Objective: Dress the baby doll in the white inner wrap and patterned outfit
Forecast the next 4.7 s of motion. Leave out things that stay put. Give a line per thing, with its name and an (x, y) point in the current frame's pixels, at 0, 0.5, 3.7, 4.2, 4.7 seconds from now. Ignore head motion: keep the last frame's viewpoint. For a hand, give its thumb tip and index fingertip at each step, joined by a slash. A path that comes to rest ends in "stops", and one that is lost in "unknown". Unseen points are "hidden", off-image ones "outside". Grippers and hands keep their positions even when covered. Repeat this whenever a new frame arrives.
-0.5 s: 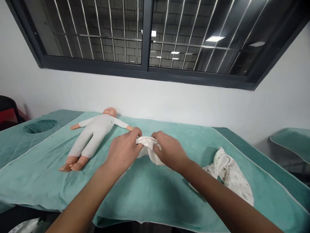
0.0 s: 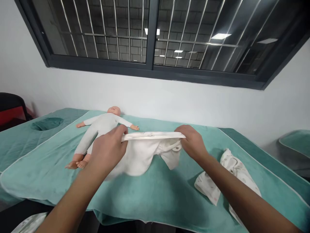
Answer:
white patterned baby shirt: (148, 150) (156, 173) (152, 150) stops
left hand: (124, 140)/(125, 138) (131, 140)/(126, 143) unknown
right hand: (183, 136)/(176, 137) (182, 139)/(185, 144) (160, 146)/(159, 146) (161, 147)/(159, 146) (172, 142)/(172, 139)

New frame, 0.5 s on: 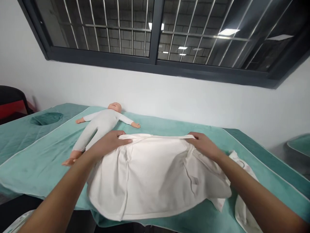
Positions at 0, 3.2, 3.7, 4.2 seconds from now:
white patterned baby shirt: (157, 175) (153, 149) stops
right hand: (186, 138)/(189, 144) (162, 145)/(160, 145) (162, 146)/(160, 145) (175, 141)/(174, 138)

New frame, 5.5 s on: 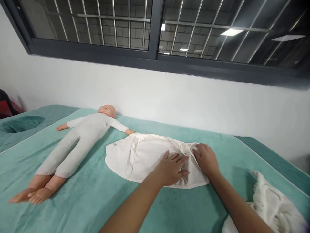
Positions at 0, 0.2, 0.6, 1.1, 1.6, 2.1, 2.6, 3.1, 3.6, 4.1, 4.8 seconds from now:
white patterned baby shirt: (157, 159) (156, 159) (157, 159) (155, 158) (161, 159) (163, 157) (165, 157) (166, 156) (168, 157) (166, 157) (159, 152)
left hand: (189, 171)/(189, 156) (178, 162)/(177, 152) (177, 162)/(177, 154) (175, 144)/(173, 141) (159, 149)/(162, 146) (109, 142)/(109, 144) (116, 149)/(114, 147) (116, 157)/(117, 153) (115, 155)/(119, 152) (109, 161)/(117, 149) (125, 182)/(131, 176)
right hand: (195, 146)/(196, 144) (190, 157)/(192, 156) (188, 151)/(189, 162) (174, 163)/(174, 163) (199, 160)/(195, 153) (135, 154)/(134, 148) (131, 147)/(132, 145) (139, 138)/(137, 136) (145, 134)/(142, 135) (139, 140)/(141, 139) (161, 156)/(164, 147)

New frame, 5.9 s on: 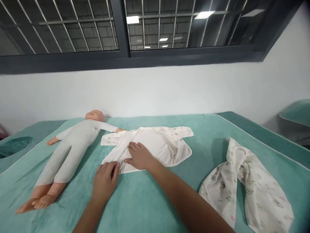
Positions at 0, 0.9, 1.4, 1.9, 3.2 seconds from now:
baby doll: (77, 140) (77, 140) (89, 134) (103, 126) (156, 138)
white patterned baby shirt: (149, 148) (156, 149) (156, 149) (156, 149) (138, 161)
left hand: (118, 165)/(118, 167) (56, 147)/(57, 146) unknown
right hand: (123, 160)/(127, 147) (117, 135)/(114, 140) unknown

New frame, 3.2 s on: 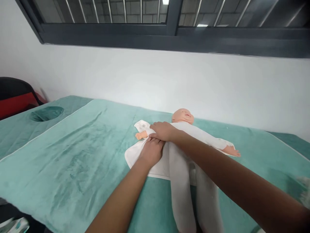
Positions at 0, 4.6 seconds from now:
baby doll: (186, 146) (167, 151)
white patterned baby shirt: (155, 162) (161, 142)
left hand: (160, 148)/(167, 142) (124, 132)/(127, 127)
right hand: (150, 135)/(153, 133) (179, 141)/(176, 133)

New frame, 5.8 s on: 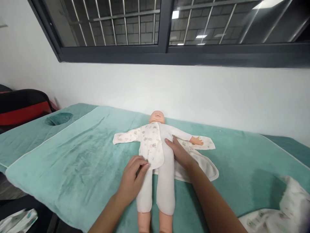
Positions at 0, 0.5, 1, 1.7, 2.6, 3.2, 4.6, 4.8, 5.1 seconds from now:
baby doll: (158, 151) (157, 152) (153, 152) (147, 150) (152, 155) stops
white patterned baby shirt: (154, 145) (176, 157) (176, 157) (174, 155) (170, 146) (154, 147) (150, 150) stops
white patterned baby pants: (286, 210) (286, 210) (286, 210) (286, 210) (286, 210) hidden outside outside outside
left hand: (147, 165)/(149, 168) (177, 134)/(182, 129) (175, 134)/(177, 132) (166, 130)/(171, 128) (169, 125)/(171, 125) (148, 137)/(146, 135) (127, 174)/(132, 172) (128, 175)/(133, 173) (134, 177)/(139, 168)

